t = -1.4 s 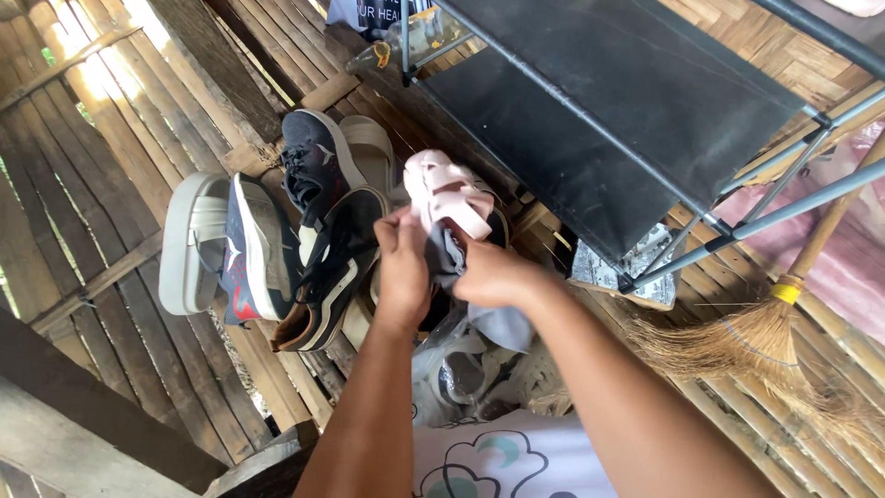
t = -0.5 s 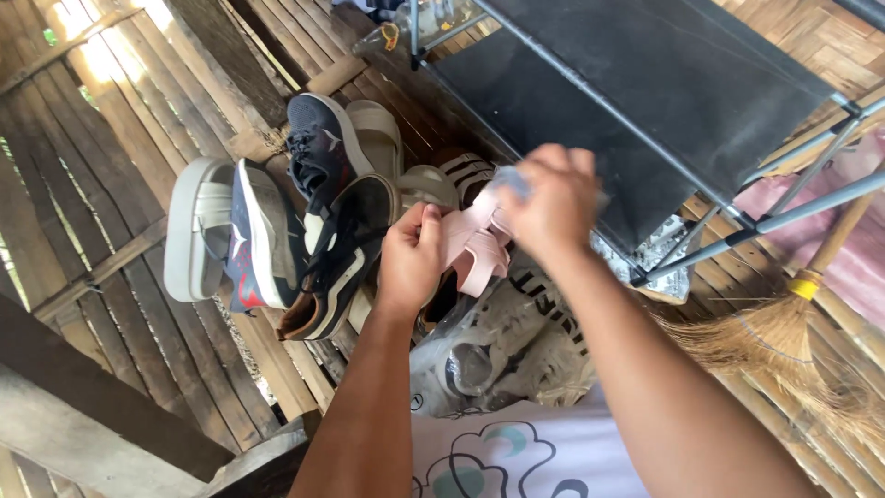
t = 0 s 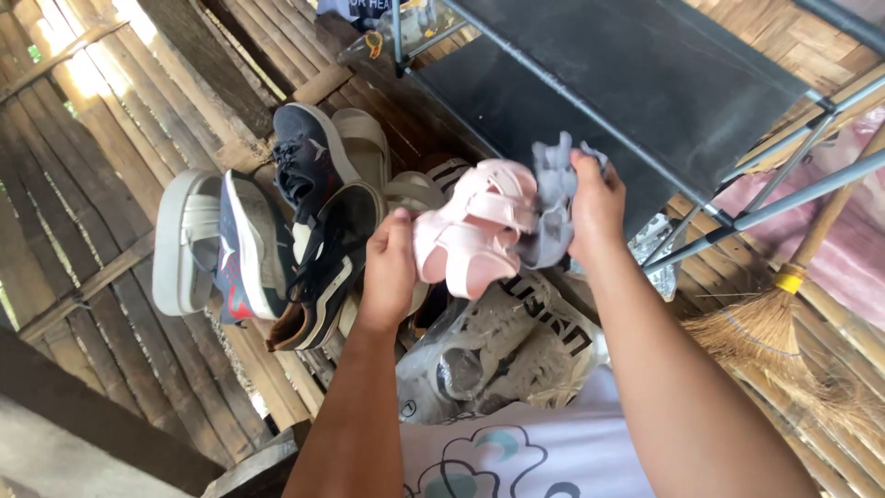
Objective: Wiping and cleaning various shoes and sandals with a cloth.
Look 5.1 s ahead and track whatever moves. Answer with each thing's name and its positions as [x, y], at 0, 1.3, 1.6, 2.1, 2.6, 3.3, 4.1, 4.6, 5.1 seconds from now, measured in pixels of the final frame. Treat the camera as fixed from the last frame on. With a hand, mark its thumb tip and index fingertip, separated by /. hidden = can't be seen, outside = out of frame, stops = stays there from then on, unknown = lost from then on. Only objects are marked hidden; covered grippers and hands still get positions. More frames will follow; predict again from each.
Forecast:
pink child's sandal: [474, 228] [480, 238] [447, 203] [411, 202] [410, 195] [401, 195] [411, 192] [427, 199] [422, 193]
gray cloth: [553, 201] [560, 162] [529, 196] [479, 241] [463, 284] [439, 240] [443, 263] [462, 269] [483, 169]
left hand: [401, 215]/[428, 218] [411, 223]/[440, 226] [383, 220]/[417, 211] [377, 216]/[412, 199] [384, 218]/[396, 201] [373, 215]/[386, 202] [383, 218]/[386, 207] [402, 211]/[402, 199] [379, 205]/[412, 189]
right hand: [563, 155]/[554, 166] [566, 127]/[556, 138] [547, 144]/[559, 134] [471, 206]/[475, 196] [439, 243]/[430, 211] [422, 268]/[413, 212] [443, 265]/[425, 201] [459, 271]/[440, 215] [502, 181]/[495, 169]

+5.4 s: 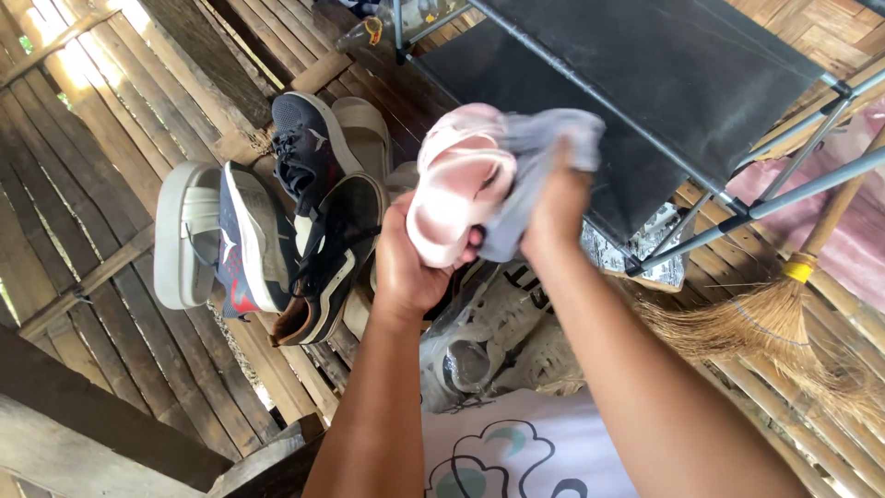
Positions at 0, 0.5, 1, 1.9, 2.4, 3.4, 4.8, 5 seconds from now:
pink child's sandal: [458, 184] [484, 243] [425, 156] [450, 148] [570, 1] outside outside outside
gray cloth: [536, 166] [543, 152] [423, 206] [516, 175] [561, 105] outside [737, 135] [731, 135]
left hand: [408, 191]/[448, 186] [430, 230]/[484, 237] [414, 212]/[434, 199] [405, 166]/[439, 149] [474, 71]/[521, 53] [597, 46]/[595, 37] [682, 40]/[710, 15] [675, 43]/[703, 15]
right hand: [540, 135]/[530, 134] [543, 146]/[535, 154] [443, 234]/[427, 205] [516, 121]/[507, 136] [550, 168]/[606, 30] outside [747, 61]/[773, 28] [736, 64]/[768, 37]

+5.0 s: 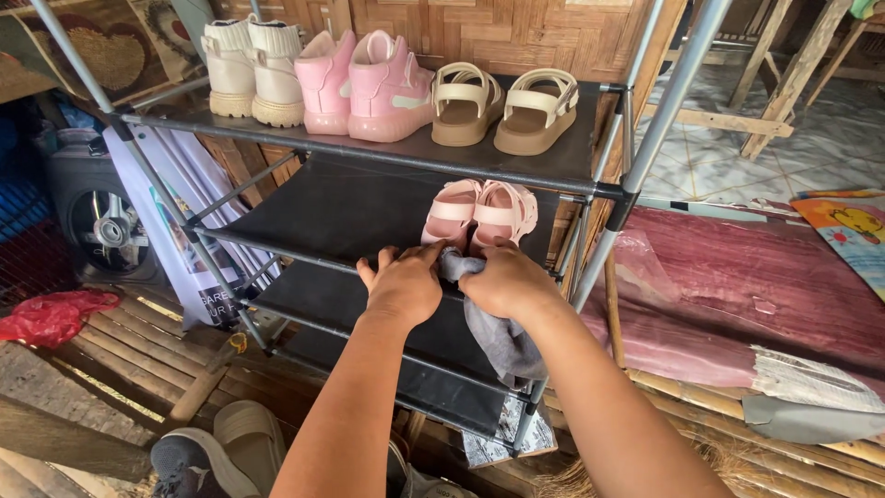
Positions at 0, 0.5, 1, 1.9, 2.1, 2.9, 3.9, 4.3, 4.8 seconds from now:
gray cloth: [494, 318] [440, 285] [370, 351] [362, 386] [349, 399] [321, 392] [281, 425] [381, 393] [405, 399]
brown sandal with white straps: [342, 415] [342, 415] [342, 415] [342, 415] [342, 415] [318, 432] [318, 414] [315, 421] [351, 410]
left hand: [429, 270]/[441, 243] [400, 291]/[405, 262] [366, 396]/[337, 335] [334, 472]/[328, 436] [333, 480]/[337, 438] [220, 425]/[305, 404] [274, 457]/[298, 415] [254, 474]/[285, 425] [300, 451]/[325, 412]
right hand: [465, 279]/[483, 247] [444, 304]/[458, 267] [361, 356]/[367, 292] [359, 374]/[378, 361] [349, 383]/[345, 384] [304, 371]/[311, 371] [308, 459]/[283, 429] [380, 381]/[394, 355] [408, 392]/[411, 374]

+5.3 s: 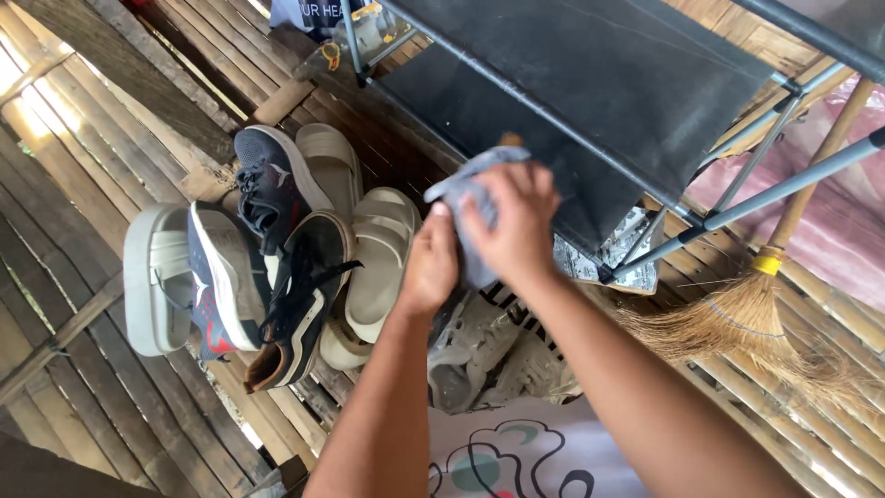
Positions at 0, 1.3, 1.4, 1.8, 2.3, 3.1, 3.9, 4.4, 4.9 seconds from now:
gray cloth: [473, 201] [432, 193] [437, 184] [475, 156] [443, 189] [453, 187] [474, 188] [462, 167] [511, 190]
brown sandal with white straps: [484, 201] [460, 173] [460, 186] [474, 221] [466, 197] [471, 203] [457, 242] [456, 225] [428, 198]
left hand: [435, 207]/[462, 197] [403, 204]/[430, 206] [402, 204]/[433, 210] [420, 199]/[448, 191] [409, 198]/[439, 203] [411, 198]/[445, 208] [425, 197]/[455, 198] [416, 194]/[451, 186] [366, 190]/[423, 193]
right hand: [464, 203]/[475, 184] [423, 219]/[441, 210] [425, 193]/[443, 185] [472, 118]/[484, 109] [438, 218]/[445, 198] [449, 196]/[463, 175] [475, 165]/[489, 148] [459, 133]/[466, 123] [551, 154]/[530, 164]

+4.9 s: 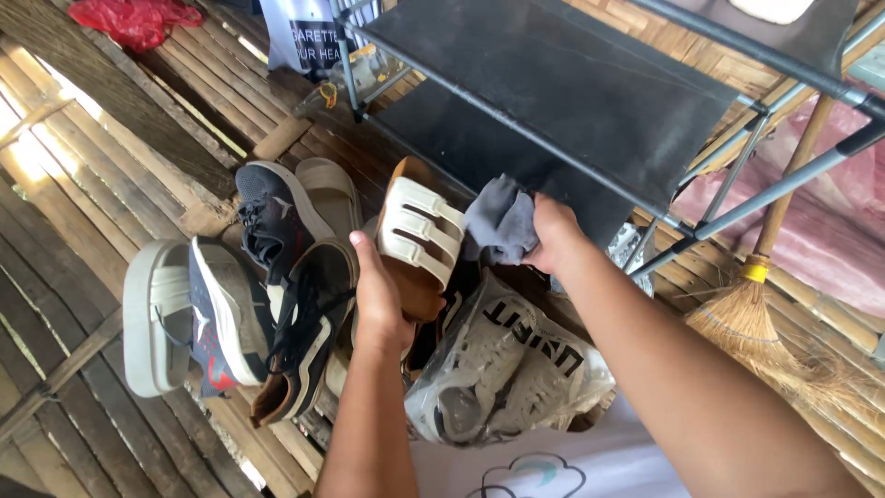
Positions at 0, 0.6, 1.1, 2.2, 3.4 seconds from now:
gray cloth: [498, 221] [489, 239] [484, 248] [448, 260] [485, 267]
brown sandal with white straps: [418, 235] [418, 230] [424, 232] [416, 213] [379, 223]
left hand: [357, 231]/[413, 229] [353, 235]/[410, 219] [382, 243]/[428, 226] [387, 231]/[422, 220] [334, 239]/[373, 216]
right hand: [534, 186]/[514, 195] [498, 218]/[493, 219] [458, 247]/[470, 228] [460, 297]/[434, 246] [477, 294]/[486, 244]

